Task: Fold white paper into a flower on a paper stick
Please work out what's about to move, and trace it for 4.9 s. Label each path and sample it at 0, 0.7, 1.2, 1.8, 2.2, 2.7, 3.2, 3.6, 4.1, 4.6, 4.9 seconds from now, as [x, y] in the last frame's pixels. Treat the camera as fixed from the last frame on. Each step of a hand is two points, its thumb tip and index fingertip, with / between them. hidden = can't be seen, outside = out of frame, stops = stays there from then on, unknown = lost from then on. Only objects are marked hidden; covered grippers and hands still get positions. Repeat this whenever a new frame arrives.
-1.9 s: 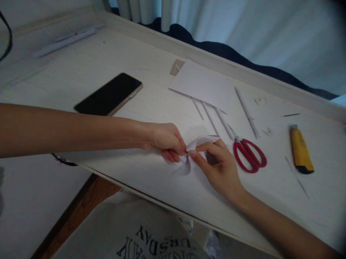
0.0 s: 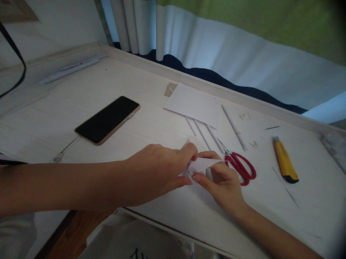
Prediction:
white paper pinwheel flower: [197, 168] [207, 171] [202, 169] [200, 169] [210, 165] [206, 168] [205, 167] stops
left hand: [190, 179]/[188, 161] [189, 187]/[188, 183] [192, 181]/[186, 168] [189, 179]/[187, 170] [193, 190]/[198, 170] [210, 193]/[209, 165] [206, 183]/[210, 166] [205, 178]/[206, 162] [207, 175]/[206, 160] [206, 176]/[207, 161] [207, 175]/[207, 163]
right hand: [194, 176]/[195, 172] [196, 187]/[197, 173] [196, 184]/[196, 176] [196, 183]/[195, 173] [205, 179]/[206, 166] [211, 182]/[212, 164] [209, 181]/[208, 164] [208, 181]/[206, 166] [207, 178]/[208, 164] stops

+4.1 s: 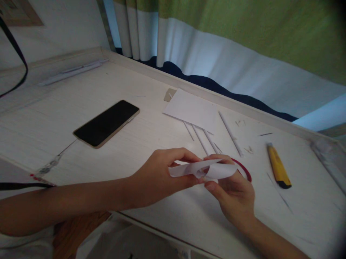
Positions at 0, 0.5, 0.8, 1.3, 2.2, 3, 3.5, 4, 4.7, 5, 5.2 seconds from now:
white paper pinwheel flower: [204, 170] [203, 170] [203, 170] [202, 170] [199, 157] [207, 165] [232, 149] [341, 118] outside outside outside
rolled white paper stick: [230, 133] [230, 133] [230, 133] [230, 133] [230, 133] [230, 133] [230, 133] [230, 133] [230, 133] [229, 131] [243, 127]
left hand: [205, 180]/[204, 166] [204, 181]/[205, 167] [206, 180]/[206, 168] [203, 179]/[204, 167] [198, 164]/[196, 159] [204, 169]/[204, 169] [229, 156]/[222, 142] [195, 117]/[190, 115] [238, 135]/[241, 131] [246, 153]/[249, 150] [273, 133]/[268, 135]
right hand: [205, 184]/[206, 170] [205, 183]/[206, 171] [205, 183]/[205, 171] [204, 181]/[205, 171] [209, 170]/[220, 153] [205, 176]/[207, 167] [233, 160]/[235, 155] [343, 120]/[336, 117] outside outside outside

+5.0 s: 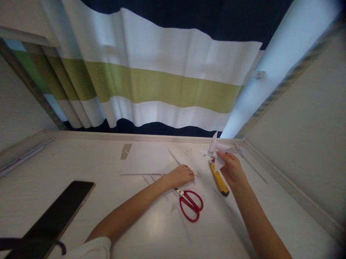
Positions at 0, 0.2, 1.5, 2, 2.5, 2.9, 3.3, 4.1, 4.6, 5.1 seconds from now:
white paper pinwheel flower: [217, 150] [220, 158] [187, 226] [189, 224] [175, 250] [175, 256] [183, 244] [190, 163] [192, 162] [192, 157]
rolled white paper stick: [182, 165] [184, 166] [172, 186] [174, 188] [173, 196] [176, 201] [177, 198] [150, 198] [157, 191] [160, 183]
left hand: [194, 184]/[196, 180] [194, 171]/[194, 171] [173, 189]/[183, 185] [175, 188]/[185, 188] [173, 209]/[189, 208] [174, 214]/[189, 212] [176, 207]/[187, 206] [190, 181]/[190, 175] [185, 168]/[186, 170] [182, 163]/[183, 167]
right hand: [218, 152]/[216, 152] [221, 159]/[220, 154] [211, 234]/[193, 214] [214, 232]/[194, 212] [209, 251]/[191, 232] outside/[192, 247] [213, 239]/[195, 222] [191, 164]/[195, 153] [202, 161]/[199, 151] [200, 158]/[201, 151]

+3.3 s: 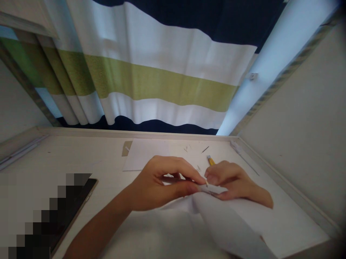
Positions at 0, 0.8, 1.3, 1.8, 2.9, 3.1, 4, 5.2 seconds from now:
white paper pinwheel flower: [208, 214] [199, 155] [201, 154] [200, 149] [193, 138] [192, 136] [188, 137] [183, 137]
rolled white paper stick: [189, 185] [161, 189] [166, 183] [167, 176] [166, 162] [166, 162] [177, 167] [177, 168]
left hand: [195, 188]/[206, 186] [201, 169]/[200, 165] [195, 159]/[194, 162] [191, 155]/[191, 159] [182, 151]/[185, 155] [182, 151]/[186, 151] [184, 154]/[188, 150] [182, 152]/[186, 147]
right hand: [232, 208]/[217, 196] [200, 156]/[202, 146] [210, 152]/[206, 144] [207, 150]/[207, 144] [212, 140]/[208, 137] [210, 141]/[206, 139] [198, 151]/[191, 151] [197, 154]/[193, 145]

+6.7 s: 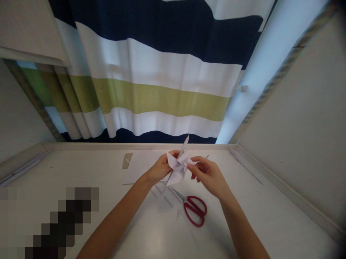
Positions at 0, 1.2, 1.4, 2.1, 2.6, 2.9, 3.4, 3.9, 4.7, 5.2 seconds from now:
white paper pinwheel flower: [179, 167] [182, 166] [182, 166] [182, 172] [184, 174] [184, 174] [185, 174] [199, 172] [204, 173] [209, 177]
rolled white paper stick: [171, 175] [168, 173] [168, 172] [169, 169] [171, 170] [171, 170] [171, 169] [176, 175] [182, 175] [186, 175]
left hand: [184, 164]/[187, 155] [185, 163]/[188, 158] [184, 164]/[188, 158] [185, 165]/[185, 159] [186, 167]/[186, 161] [186, 167]/[186, 161] [186, 164]/[185, 160] [186, 161]/[193, 170] [188, 167]/[191, 170] [189, 173]/[194, 174]
right hand: [188, 165]/[187, 165] [190, 165]/[189, 164] [191, 165]/[190, 164] [188, 174]/[189, 166] [188, 178]/[190, 171] [188, 177]/[187, 167] [189, 176]/[188, 169] [203, 175]/[204, 168] [206, 175]/[208, 168] [209, 180]/[212, 173]

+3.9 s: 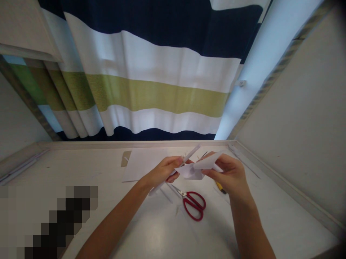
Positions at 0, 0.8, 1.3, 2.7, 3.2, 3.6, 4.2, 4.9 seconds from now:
white paper pinwheel flower: [197, 168] [202, 169] [207, 173] [198, 159] [179, 135] [194, 141] [225, 151] [230, 157]
rolled white paper stick: [174, 171] [180, 171] [184, 171] [174, 177] [178, 172] [204, 168] [238, 164] [242, 173]
left hand: [184, 158]/[192, 166] [186, 163]/[190, 166] [187, 170]/[192, 170] [190, 164]/[191, 170] [180, 147]/[183, 152] [197, 152]/[200, 154] [191, 184]/[192, 183] [174, 211]/[179, 211]
right hand: [201, 171]/[202, 164] [204, 171]/[206, 164] [207, 175]/[210, 169] [201, 159]/[201, 156] [211, 160]/[205, 156] [205, 180]/[204, 181] [240, 169]/[243, 167] [220, 188]/[221, 179]

